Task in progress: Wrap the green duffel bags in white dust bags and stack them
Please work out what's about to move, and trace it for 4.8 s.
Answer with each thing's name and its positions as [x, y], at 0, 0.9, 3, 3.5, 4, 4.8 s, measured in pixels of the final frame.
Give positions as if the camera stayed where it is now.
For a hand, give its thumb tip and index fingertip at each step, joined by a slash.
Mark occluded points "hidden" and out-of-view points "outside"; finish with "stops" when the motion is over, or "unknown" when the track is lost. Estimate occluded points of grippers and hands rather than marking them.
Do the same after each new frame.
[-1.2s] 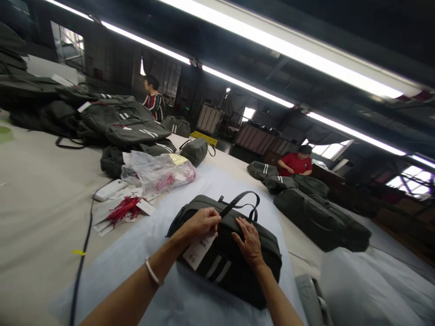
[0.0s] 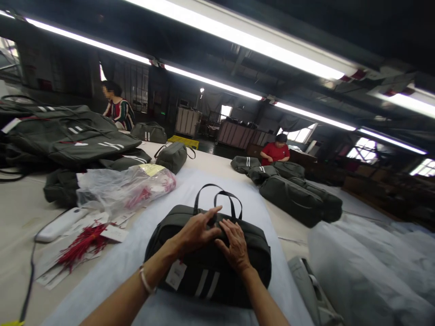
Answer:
green duffel bag with white stripes: [208, 257] [204, 253] [197, 247] [197, 247] [209, 241] [205, 257]
white translucent dust bag: [204, 195] [204, 195] [204, 195] [221, 189] [219, 180] [218, 195]
left hand: [218, 232]/[221, 208] [202, 288]/[221, 269] unknown
right hand: [218, 241]/[220, 224] [233, 224]/[239, 201] [229, 200]/[229, 195] [229, 201]/[229, 199] [235, 193]/[235, 194] [244, 230]/[243, 235]

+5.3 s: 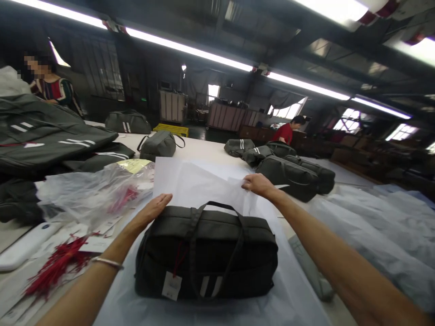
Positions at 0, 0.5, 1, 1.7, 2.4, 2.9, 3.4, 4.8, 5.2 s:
green duffel bag with white stripes: [206, 254] [217, 253] [211, 256] [217, 261] [205, 279] stops
white translucent dust bag: [204, 186] [213, 187] [218, 186] [221, 184] [225, 193] [215, 207] [209, 251] [194, 250] [208, 253]
left hand: [174, 196]/[176, 201] [211, 246]/[211, 227] [223, 246]/[218, 242] [228, 236]/[223, 238] [212, 202]/[218, 196] [174, 182]/[176, 190] [123, 265]/[138, 243] [124, 214]/[122, 207] [227, 222]/[235, 204]
right hand: [245, 187]/[245, 187] [241, 175]/[242, 176] [242, 174]/[243, 176] [242, 164]/[243, 164] [270, 220]/[265, 224] [281, 243]/[270, 241] [286, 286]/[268, 278] [276, 291]/[260, 282] [278, 290]/[263, 280]

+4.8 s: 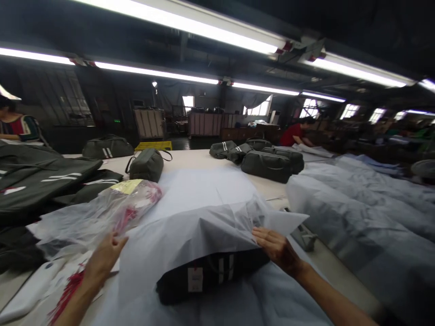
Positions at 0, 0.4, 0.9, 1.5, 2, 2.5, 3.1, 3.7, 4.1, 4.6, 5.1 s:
white translucent dust bag: [200, 235] [211, 233] [214, 232] [218, 228] [227, 214] [222, 224] [234, 245] [235, 290] [248, 299] [233, 316] [222, 269]
left hand: [134, 224]/[129, 221] [220, 204]/[224, 191] [224, 227]/[226, 208] [240, 253]/[251, 230] [240, 255]/[253, 229] [239, 255]/[251, 229] [242, 247]/[252, 230] [242, 249]/[249, 228] [237, 241]/[247, 225] [240, 246]/[251, 232] [243, 252]/[251, 233]
right hand: [263, 240]/[251, 239] [264, 240]/[253, 237] [261, 240]/[252, 238] [299, 218]/[295, 214] [267, 193]/[269, 198] [291, 209]/[293, 210] outside outside outside outside [269, 222]/[269, 225]

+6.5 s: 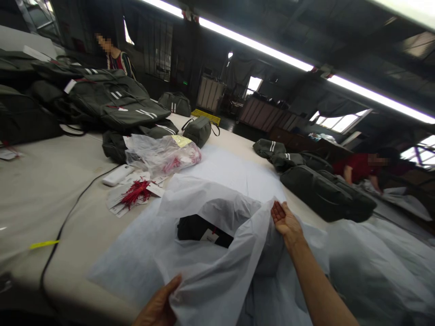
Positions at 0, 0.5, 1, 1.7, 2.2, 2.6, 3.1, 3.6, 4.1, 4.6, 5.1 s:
white translucent dust bag: [217, 252] [221, 223] [223, 216] [230, 209] [230, 205] [226, 211] [236, 206] [243, 208] [242, 215] [250, 217] [255, 225]
left hand: [182, 272]/[191, 273] [159, 206]/[167, 201] [219, 188]/[215, 175] [218, 192]/[218, 188] [225, 180]/[223, 176] [216, 168]/[211, 169] [240, 184]/[233, 185] [272, 215]/[274, 207] [268, 227]/[275, 211] stops
right hand: [282, 200]/[281, 202] [284, 201]/[283, 203] [285, 202]/[282, 204] [286, 208]/[285, 206] [288, 209]/[287, 206] [286, 209]/[284, 205] [286, 208]/[285, 204] [286, 206]/[284, 203] [304, 259]/[295, 258] [331, 273]/[321, 259] [329, 266]/[325, 254]

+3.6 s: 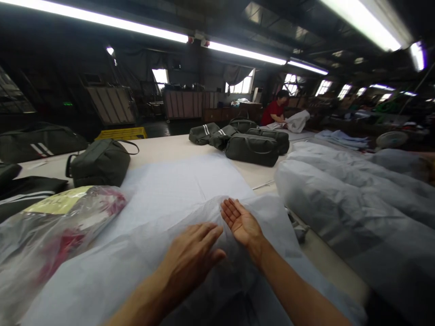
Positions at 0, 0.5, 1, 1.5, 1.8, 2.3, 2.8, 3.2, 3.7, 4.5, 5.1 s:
white translucent dust bag: [184, 258] [194, 257] [199, 263] [210, 266] [219, 262] [218, 247] [220, 246] [218, 246] [219, 251] [225, 250] [233, 249]
left hand: [218, 244]/[218, 224] [229, 241]/[227, 213] [229, 242]/[227, 214] [230, 246]/[227, 215] [228, 246]/[227, 216] [228, 249]/[228, 215] [228, 244]/[227, 216] [225, 243]/[226, 216] [224, 243]/[225, 217] [233, 216]/[218, 213] [225, 203]/[211, 194]
right hand: [233, 201]/[230, 199] [274, 265]/[266, 263] [301, 268]/[285, 242] [293, 241]/[284, 222] [295, 206]/[290, 204] [264, 179]/[266, 181] [293, 237]/[271, 226] [291, 222]/[286, 225] [293, 225]/[283, 225] [285, 221]/[277, 219] [285, 212]/[279, 217]

